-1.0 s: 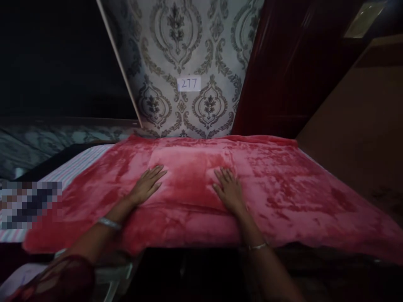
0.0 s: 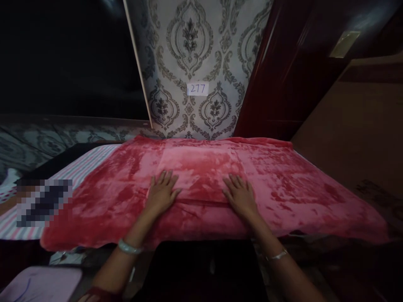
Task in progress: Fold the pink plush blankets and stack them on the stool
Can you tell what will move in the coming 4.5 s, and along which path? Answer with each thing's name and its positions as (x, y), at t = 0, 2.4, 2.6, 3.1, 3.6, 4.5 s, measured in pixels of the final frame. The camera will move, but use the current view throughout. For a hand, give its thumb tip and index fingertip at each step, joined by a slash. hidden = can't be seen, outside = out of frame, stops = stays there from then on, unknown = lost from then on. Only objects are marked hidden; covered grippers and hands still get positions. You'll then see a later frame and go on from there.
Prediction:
folded pink plush blanket: (199, 171) (190, 179) (192, 180) (194, 182) (192, 181) (195, 177)
left hand: (180, 189)/(178, 177) (161, 151)/(159, 156) unknown
right hand: (224, 189)/(224, 179) (225, 152)/(225, 157) (222, 152)/(224, 155) (229, 156)/(229, 159) (219, 162)/(224, 153) (239, 191)/(245, 181)

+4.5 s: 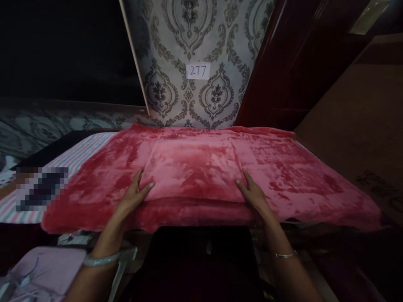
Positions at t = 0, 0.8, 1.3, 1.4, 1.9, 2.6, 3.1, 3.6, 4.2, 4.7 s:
left hand: (152, 182)/(142, 168) (190, 179)/(185, 162) (187, 183)/(184, 166) (187, 182)/(184, 166) (199, 203)/(199, 187) (199, 204)/(199, 189) (174, 199)/(178, 181) (180, 202)/(181, 188) (169, 200)/(170, 182) (164, 202)/(168, 188)
right hand: (237, 180)/(243, 170) (198, 175)/(199, 160) (200, 179)/(199, 164) (200, 179)/(199, 164) (183, 168)/(177, 156) (184, 156)/(182, 146) (166, 174)/(156, 166) (163, 158)/(160, 148) (160, 161)/(155, 151) (153, 157)/(151, 152)

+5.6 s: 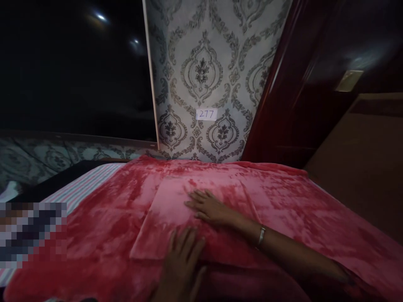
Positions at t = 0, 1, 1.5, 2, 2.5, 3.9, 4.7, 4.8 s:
left hand: (196, 260)/(204, 238) (214, 257)/(224, 237) (255, 283)/(262, 251) (255, 281)/(259, 252) (225, 264)/(234, 239) (201, 265)/(203, 241) (173, 253)/(175, 232) (170, 251)/(171, 230)
right hand: (192, 216)/(184, 203) (212, 186)/(209, 177) (222, 200)/(217, 186) (222, 188)/(219, 181) (208, 201)/(202, 189) (179, 200)/(175, 187) (164, 216)/(159, 201) (159, 224)/(153, 209)

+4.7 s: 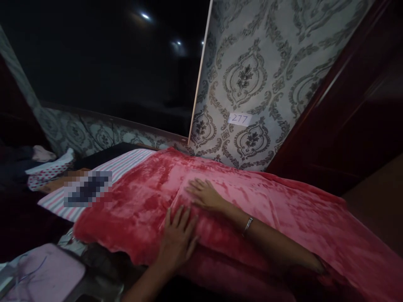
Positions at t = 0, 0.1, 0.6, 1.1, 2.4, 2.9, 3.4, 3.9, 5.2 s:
folded pink plush blanket: (222, 216) (222, 216) (222, 216) (222, 216) (222, 216) (222, 216) (222, 216) (222, 216) (227, 208)
left hand: (196, 235)/(200, 218) (192, 233)/(195, 216) (188, 233)/(194, 217) (181, 222)/(194, 208) (257, 197)/(258, 189) (226, 195)/(229, 184) (216, 218)/(219, 201) (189, 208)/(190, 196) (179, 223)/(173, 220)
right hand: (190, 202)/(185, 188) (185, 207)/(179, 193) (186, 181)/(187, 173) (215, 200)/(215, 185) (246, 240)/(247, 217) (247, 239)/(247, 219) (253, 231)/(249, 214) (269, 242)/(263, 227) (301, 268)/(300, 277)

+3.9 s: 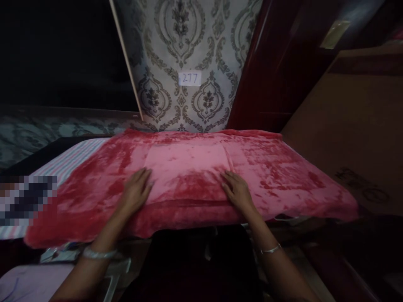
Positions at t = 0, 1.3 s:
left hand: (153, 182)/(153, 172) (142, 197)/(139, 198)
right hand: (223, 183)/(220, 175) (243, 191)/(244, 196)

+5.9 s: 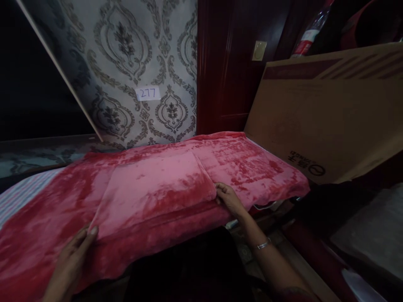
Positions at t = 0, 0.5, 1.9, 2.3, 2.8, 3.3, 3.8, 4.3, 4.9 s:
left hand: (97, 227)/(99, 225) (98, 227)/(96, 226) (168, 214)/(166, 193) (172, 220)/(172, 200) (113, 238)/(115, 218) (167, 201)/(164, 186) (167, 203)/(165, 188) (173, 222)/(174, 204) (174, 224)/(176, 207)
right hand: (212, 189)/(214, 193) (212, 193)/(212, 191) (179, 204)/(173, 189) (180, 212)/(174, 196) (207, 204)/(202, 192) (173, 197)/(169, 185) (173, 199)/(170, 187) (171, 196)/(165, 186) (179, 192)/(178, 181)

